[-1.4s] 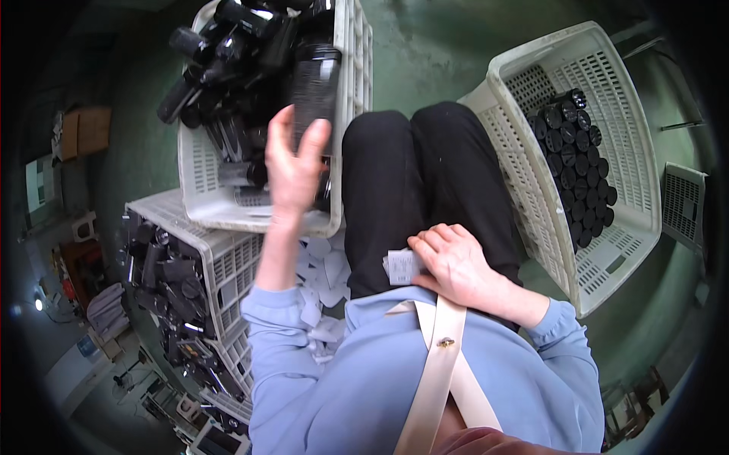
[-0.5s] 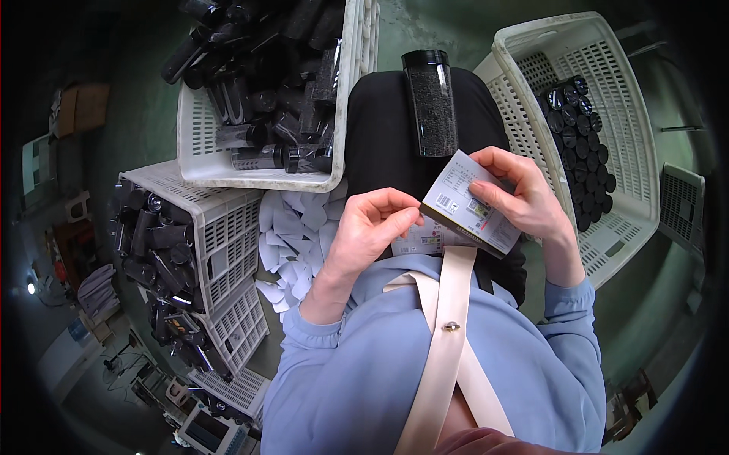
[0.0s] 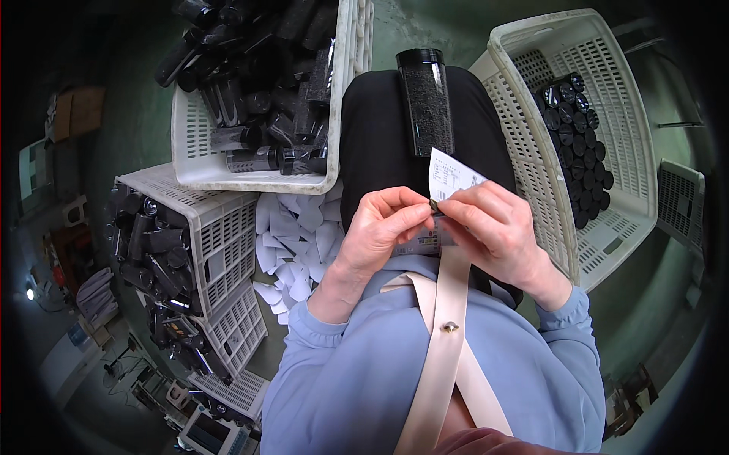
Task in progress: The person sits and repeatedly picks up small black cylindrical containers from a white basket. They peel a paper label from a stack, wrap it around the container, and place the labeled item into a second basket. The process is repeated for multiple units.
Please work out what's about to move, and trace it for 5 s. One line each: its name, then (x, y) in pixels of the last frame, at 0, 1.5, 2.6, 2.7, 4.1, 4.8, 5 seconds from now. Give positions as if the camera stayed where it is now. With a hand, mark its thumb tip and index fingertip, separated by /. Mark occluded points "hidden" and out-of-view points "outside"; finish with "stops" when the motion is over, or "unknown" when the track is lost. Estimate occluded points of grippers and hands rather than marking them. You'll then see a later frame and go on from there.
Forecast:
black-lidded cylindrical jar: (426, 102) (426, 102) (426, 102) (426, 102) (425, 121) (469, 134) (540, 64)
printed white label: (456, 188) (516, 114) (432, 117) (431, 116) (455, 111) (515, 157) (577, 65)
left hand: (423, 207)/(429, 209) (297, 218)/(279, 187) (393, 117)/(391, 102) (394, 115)/(383, 95) (452, 120)/(434, 100) (513, 187)/(509, 139) (481, 153)/(481, 108)
right hand: (452, 226)/(450, 206) (548, 183)/(545, 170) (482, 108)/(492, 125) (479, 105)/(490, 122) (479, 110)/(488, 121) (552, 129)/(553, 80) (592, 67)/(600, 53)

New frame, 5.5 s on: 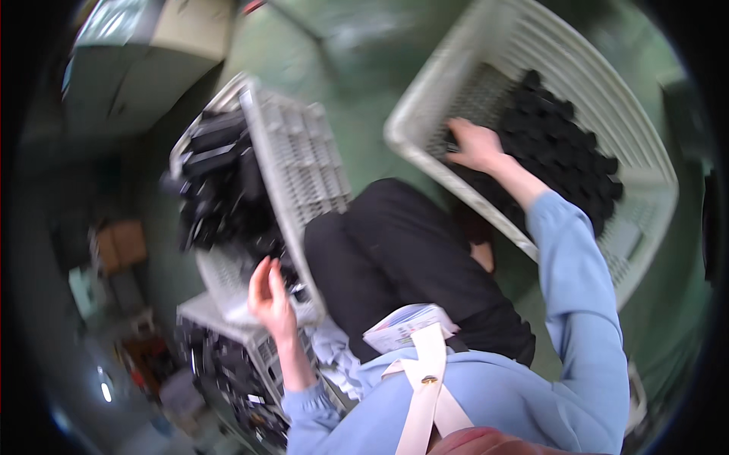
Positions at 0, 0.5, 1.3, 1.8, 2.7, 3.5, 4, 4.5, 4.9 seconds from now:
black-lidded cylindrical jar: hidden (257, 167) (339, 256) (364, 264) stops
printed white label: hidden hidden (392, 329) (400, 329) (402, 310) (458, 264) (375, 305) (379, 281) (383, 269)
left hand: (273, 269)/(266, 257) (270, 182)/(245, 180) (319, 242)/(318, 230) (341, 263)/(336, 244) (386, 324)/(392, 323) (299, 345)/(295, 341) (345, 335)/(360, 318) (349, 296)/(353, 282) (358, 286)/(346, 267)
right hand: (453, 155)/(453, 126) (468, 151)/(462, 127) (405, 329)/(394, 313) (400, 314)/(404, 309) (410, 328)/(394, 323) (512, 266)/(494, 257) (393, 364)/(370, 350) (410, 266)/(427, 271) (410, 251)/(429, 256)

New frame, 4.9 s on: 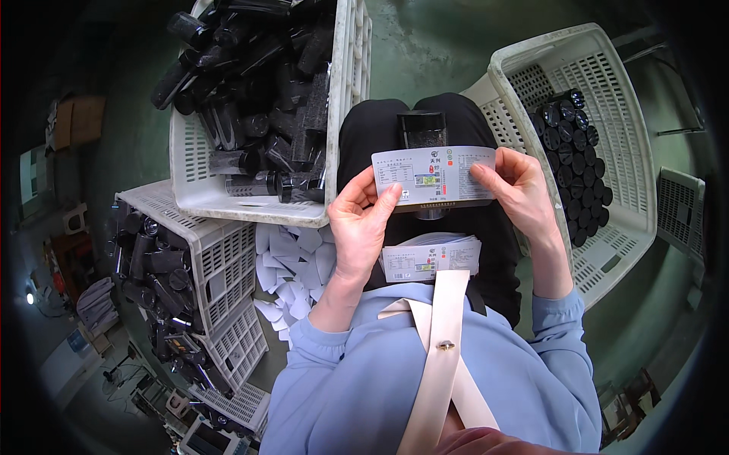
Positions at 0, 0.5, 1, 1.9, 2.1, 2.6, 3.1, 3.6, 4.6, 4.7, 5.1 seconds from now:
black-lidded cylindrical jar: (425, 159) (425, 159) (434, 163) (577, 105) (560, 73) (518, 113) hidden hidden hidden hidden hidden
black-lidded cylindrical jar: hidden hidden hidden hidden hidden (224, 44) (230, 44) (429, 130) (425, 145) stops
printed white label: (434, 179) (436, 172) (449, 171) (548, 106) hidden hidden hidden hidden hidden hidden hidden
printed white label: hidden hidden hidden hidden hidden hidden (405, 258) (405, 258) (452, 245) (450, 248) (444, 259)
left hand: (397, 188)/(385, 165) (402, 183)/(385, 157) (437, 176)/(410, 145) (498, 211)/(498, 172) (397, 123)/(390, 100) (250, 89)/(236, 81) (235, 59)/(206, 45) (421, 188)/(442, 172) (402, 260)/(406, 259) (402, 262)/(406, 262) (401, 275)/(405, 272)
right hand: (474, 168)/(484, 182) (472, 163)/(480, 175) (475, 161)/(481, 174) (571, 98)/(572, 67) (545, 73)/(560, 55) (521, 115)/(522, 93) (429, 263)/(423, 221) (421, 268)/(416, 235) (455, 221)/(456, 215) (453, 229)/(459, 225) (449, 236)/(452, 232)

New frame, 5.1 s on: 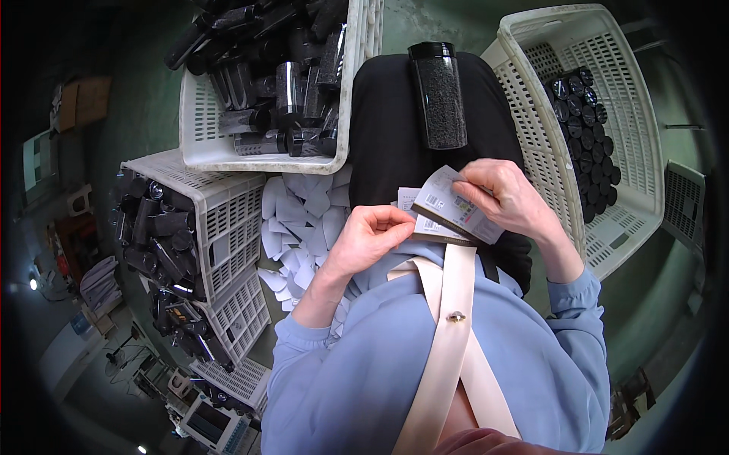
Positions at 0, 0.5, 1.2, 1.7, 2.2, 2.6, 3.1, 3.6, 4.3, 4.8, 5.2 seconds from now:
printed white label: (458, 207) (481, 199) (460, 183) (455, 190) (455, 190) (483, 182) (477, 130) (453, 144) (444, 103) (443, 103) (458, 100)
white label backing paper: hidden hidden hidden hidden hidden (432, 211) (225, 265) hidden hidden hidden hidden
left hand: (412, 227)/(417, 225) (421, 214)/(427, 207) (428, 205)/(435, 204) (445, 206)/(449, 208) (450, 209)/(453, 211) (395, 238)/(393, 238) (406, 198)/(418, 165) (408, 149)/(425, 139) (407, 107)/(388, 81) (408, 109)/(388, 83) (419, 104)/(399, 73)
right hand: (462, 184)/(464, 183) (477, 178)/(472, 174) (457, 216)/(456, 187) (465, 216)/(459, 199) (468, 220)/(465, 202) (530, 171)/(517, 173) (481, 200)/(487, 188) (504, 134)/(504, 131) (487, 97)/(497, 115) stops

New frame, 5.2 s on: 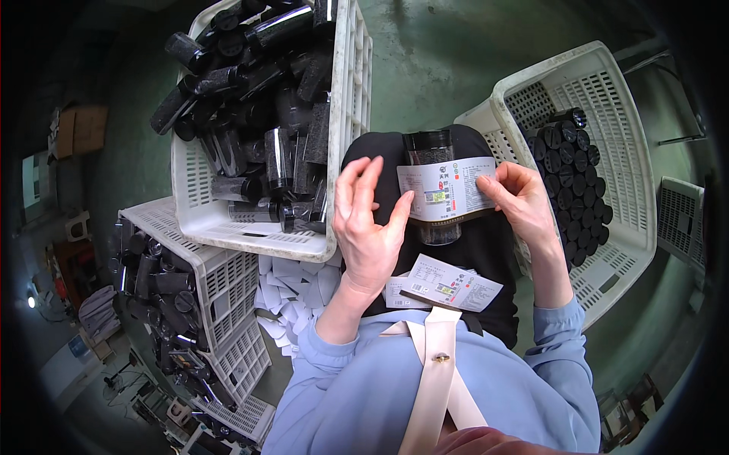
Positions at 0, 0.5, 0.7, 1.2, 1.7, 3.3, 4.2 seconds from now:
black-lidded cylindrical jar: (434, 184) (439, 186) (459, 222) (560, 165) (545, 98) hidden hidden
printed white label: (445, 189) (452, 191) (454, 230) (537, 178) (531, 102) hidden hidden
printed white label: (451, 286) (451, 286) (451, 286) (451, 286) (451, 286) (425, 279) (460, 252)
left hand: (405, 194)/(385, 163) (455, 208)/(430, 172) (438, 242)/(461, 206) (492, 237)/(488, 189) (272, 165)/(268, 151) (443, 173)/(432, 142) (426, 275)/(432, 275)
right hand: (479, 179)/(486, 192) (476, 188)/(485, 197) (475, 235)/(473, 200) (559, 154)/(561, 107) (535, 98)/(554, 85) (434, 279)/(439, 260) (459, 285)/(459, 264)

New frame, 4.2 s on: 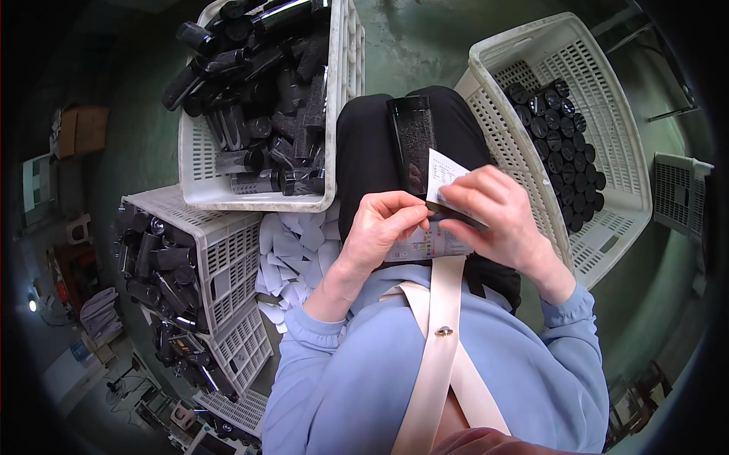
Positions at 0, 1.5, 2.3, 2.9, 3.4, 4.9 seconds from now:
black-lidded cylindrical jar: (415, 144) (415, 144) (415, 144) (415, 144) (415, 144) (449, 159)
printed white label: (453, 189) (431, 183) (447, 196) (423, 157) (421, 155) (449, 168)
left hand: (423, 211)/(428, 213) (411, 220)/(419, 192) (417, 222)/(416, 196) (379, 160)/(354, 134) (376, 157)/(353, 131) (442, 171)/(451, 149)
right hand: (455, 216)/(452, 190) (447, 220)/(453, 211) (489, 174)/(494, 160) (467, 152)/(478, 168) (464, 153)/(477, 169) (468, 172)/(477, 168)

